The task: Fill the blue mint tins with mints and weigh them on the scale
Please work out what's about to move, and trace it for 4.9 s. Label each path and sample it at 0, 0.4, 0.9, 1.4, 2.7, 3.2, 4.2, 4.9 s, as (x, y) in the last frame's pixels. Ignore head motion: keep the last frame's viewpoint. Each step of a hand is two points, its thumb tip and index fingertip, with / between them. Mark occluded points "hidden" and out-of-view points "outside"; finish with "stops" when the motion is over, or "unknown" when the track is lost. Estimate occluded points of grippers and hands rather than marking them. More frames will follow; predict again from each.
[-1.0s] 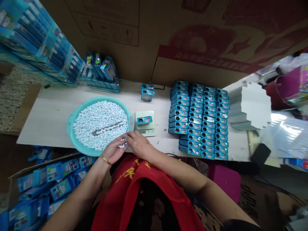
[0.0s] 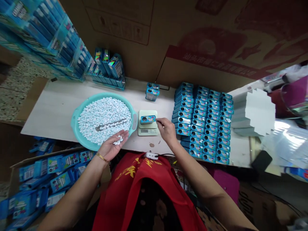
blue mint tin: (148, 119) (148, 119) (148, 119) (148, 119) (148, 101) (150, 99) stops
blue mint tin: (183, 132) (183, 132) (183, 132) (183, 132) (183, 132) (183, 132) (170, 131) (165, 131)
pale green digital scale: (148, 124) (148, 124) (148, 124) (148, 124) (148, 124) (146, 124) (161, 137) (161, 137)
handful of white mints: (118, 141) (127, 156) (129, 145) (126, 145) (118, 144) (139, 147) (142, 147) (145, 162)
left hand: (122, 139)/(125, 130) (131, 155)/(135, 146) (132, 144)/(136, 136) (129, 143)/(132, 136) (120, 138)/(123, 138) (143, 142)/(143, 139) (144, 143)/(146, 141) (148, 154)/(150, 155)
right hand: (155, 125)/(151, 122) (132, 155)/(129, 153) (141, 138)/(137, 138) (147, 126)/(144, 125) (151, 102)/(150, 96) (140, 121)/(142, 110) (172, 136)/(168, 134) (153, 164)/(149, 161)

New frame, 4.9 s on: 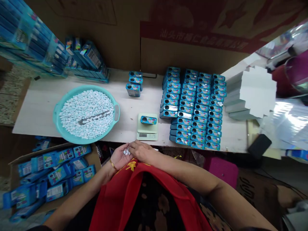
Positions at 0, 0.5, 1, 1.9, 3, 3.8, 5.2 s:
blue mint tin: (149, 120) (149, 120) (149, 120) (149, 120) (149, 120) (145, 121) (133, 96)
handful of white mints: (127, 152) (129, 150) (128, 136) (128, 152) (125, 139) (124, 136) (122, 137)
left hand: (130, 145)/(131, 145) (132, 143)/(135, 140) (131, 132)/(134, 129) (130, 144)/(133, 143) (126, 134)/(131, 132) (124, 129)/(127, 129) (119, 132)/(124, 129)
right hand: (132, 154)/(130, 151) (136, 149)/(133, 148) (145, 120)/(141, 119) (132, 152)/(129, 151) (144, 118)/(142, 117) (146, 125)/(144, 115) (134, 134)/(133, 131)

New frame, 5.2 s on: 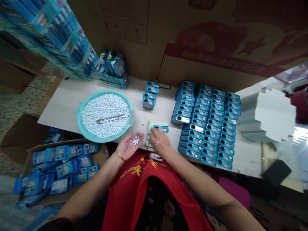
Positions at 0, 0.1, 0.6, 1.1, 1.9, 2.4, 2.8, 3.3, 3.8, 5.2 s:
handful of white mints: (136, 141) (135, 146) (140, 142) (145, 138) hidden hidden hidden hidden hidden hidden
handful of white mints: hidden hidden hidden hidden hidden hidden hidden (110, 124) (110, 130) (120, 127)
left hand: (134, 135)/(139, 133) (132, 138)/(138, 136) (132, 147)/(136, 147) (147, 137)/(149, 134) (157, 132)/(160, 129) (119, 127)/(115, 122) unknown
right hand: (148, 139)/(146, 136) (138, 147)/(137, 141) (135, 156)/(133, 156) (157, 131)/(153, 129) (163, 130)/(160, 126) (183, 139)/(180, 136) (178, 140)/(174, 138) (140, 135)/(136, 133) (114, 131)/(115, 130) (165, 127)/(162, 125)

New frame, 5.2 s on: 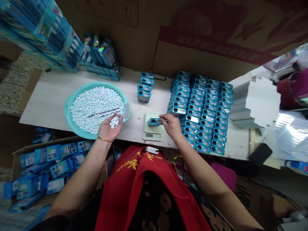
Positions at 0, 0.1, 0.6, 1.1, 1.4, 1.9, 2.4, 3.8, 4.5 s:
blue mint tin: (155, 121) (155, 121) (155, 121) (148, 110) (142, 100) stops
blue mint tin: (178, 111) (178, 111) (178, 111) (178, 111) (178, 111) (165, 115) (155, 122) stops
handful of white mints: (114, 122) (112, 123) (110, 126) (100, 129) (103, 129) (124, 130) (128, 144) (133, 144) (130, 150)
left hand: (113, 117)/(115, 114) (111, 119)/(113, 115) (110, 122)/(113, 117) (100, 124)/(102, 119) (103, 125)/(105, 119) (124, 125)/(128, 119) (129, 137)/(130, 134) (134, 138)/(138, 137) (134, 145)/(135, 142)
right hand: (162, 119)/(158, 117) (168, 119)/(165, 117) (163, 128)/(163, 115) (150, 113)/(149, 107) (152, 105)/(151, 101) (169, 118)/(166, 118) (134, 143)/(131, 137) (150, 126)/(147, 125) (137, 150)/(136, 150)

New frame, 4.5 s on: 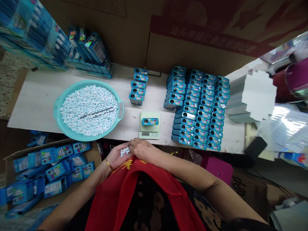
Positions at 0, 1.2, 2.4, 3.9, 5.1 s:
blue mint tin: (175, 103) (175, 103) (175, 103) (164, 117) (166, 121)
handful of white mints: (125, 151) (118, 147) (126, 143) hidden (138, 147)
left hand: (129, 146)/(130, 143) (119, 143)/(123, 138) (128, 137)/(132, 135) (149, 126)/(147, 122) (142, 138)/(147, 137)
right hand: (132, 151)/(131, 151) (152, 128)/(151, 115) (140, 133)/(137, 128) (171, 120)/(167, 119) (144, 147)/(141, 145)

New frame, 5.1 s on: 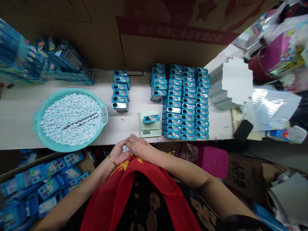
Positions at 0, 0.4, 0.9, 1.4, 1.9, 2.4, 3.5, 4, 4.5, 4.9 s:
blue mint tin: (151, 119) (146, 120) (118, 112) stops
blue mint tin: (159, 94) (159, 94) (159, 94) (149, 108) (149, 117) stops
handful of white mints: (126, 149) (120, 147) (110, 146) (116, 143) (121, 140) (118, 142) (125, 145) (128, 135) (120, 141) (114, 143)
left hand: (129, 139)/(134, 138) (122, 140)/(125, 139) (113, 139)/(114, 137) (119, 136)/(121, 135) (122, 134)/(125, 132) (118, 136)/(122, 133) (127, 138)/(132, 135) (130, 130)/(134, 127) (121, 137)/(125, 132) (115, 139)/(119, 134)
right hand: (130, 148)/(127, 146) (150, 122)/(147, 115) (137, 106)/(137, 103) (155, 110)/(153, 110) (162, 118)/(160, 114) (158, 120)/(157, 118) (132, 146)/(129, 145) (150, 119)/(146, 117) (161, 118)/(159, 112) (155, 122)/(153, 111)

